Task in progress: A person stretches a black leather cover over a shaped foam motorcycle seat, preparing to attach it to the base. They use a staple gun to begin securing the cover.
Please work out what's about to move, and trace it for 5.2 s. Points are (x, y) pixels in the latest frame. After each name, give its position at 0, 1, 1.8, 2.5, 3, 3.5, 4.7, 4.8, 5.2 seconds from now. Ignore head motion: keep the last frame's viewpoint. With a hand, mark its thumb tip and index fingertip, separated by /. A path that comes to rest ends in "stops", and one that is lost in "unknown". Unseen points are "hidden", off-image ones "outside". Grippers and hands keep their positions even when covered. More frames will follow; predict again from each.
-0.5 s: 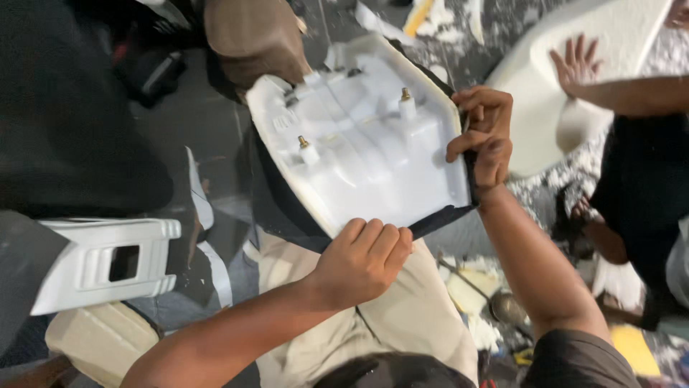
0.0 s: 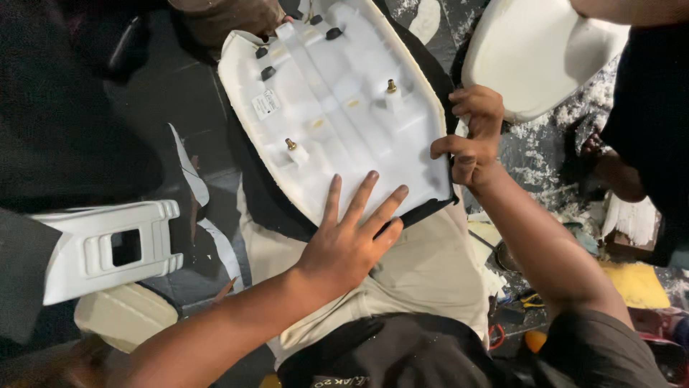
motorcycle seat with white plastic base: (336, 116) (358, 135) (299, 112) (351, 135) (354, 130) (278, 184) (335, 144) (338, 143) (340, 148)
black leather seat cover: (269, 199) (311, 223) (244, 207) (309, 223) (314, 221) (287, 282) (303, 241) (308, 245) (311, 248)
orange and black staple gun: hidden outside outside outside outside outside outside (577, 361) (487, 299)
left hand: (393, 227)/(394, 225) (409, 243)/(410, 235) (343, 230)/(336, 236) (404, 241)/(408, 239) (408, 245)/(424, 238) (346, 264)/(369, 239) (379, 250)/(399, 242) (381, 249)/(399, 243) (384, 251)/(377, 257)
right hand: (472, 167)/(438, 164) (453, 226)/(458, 221) (405, 191)/(412, 193) (452, 206)/(456, 215) (459, 210)/(456, 217) (516, 265)/(526, 256) outside outside (500, 355)/(502, 339)

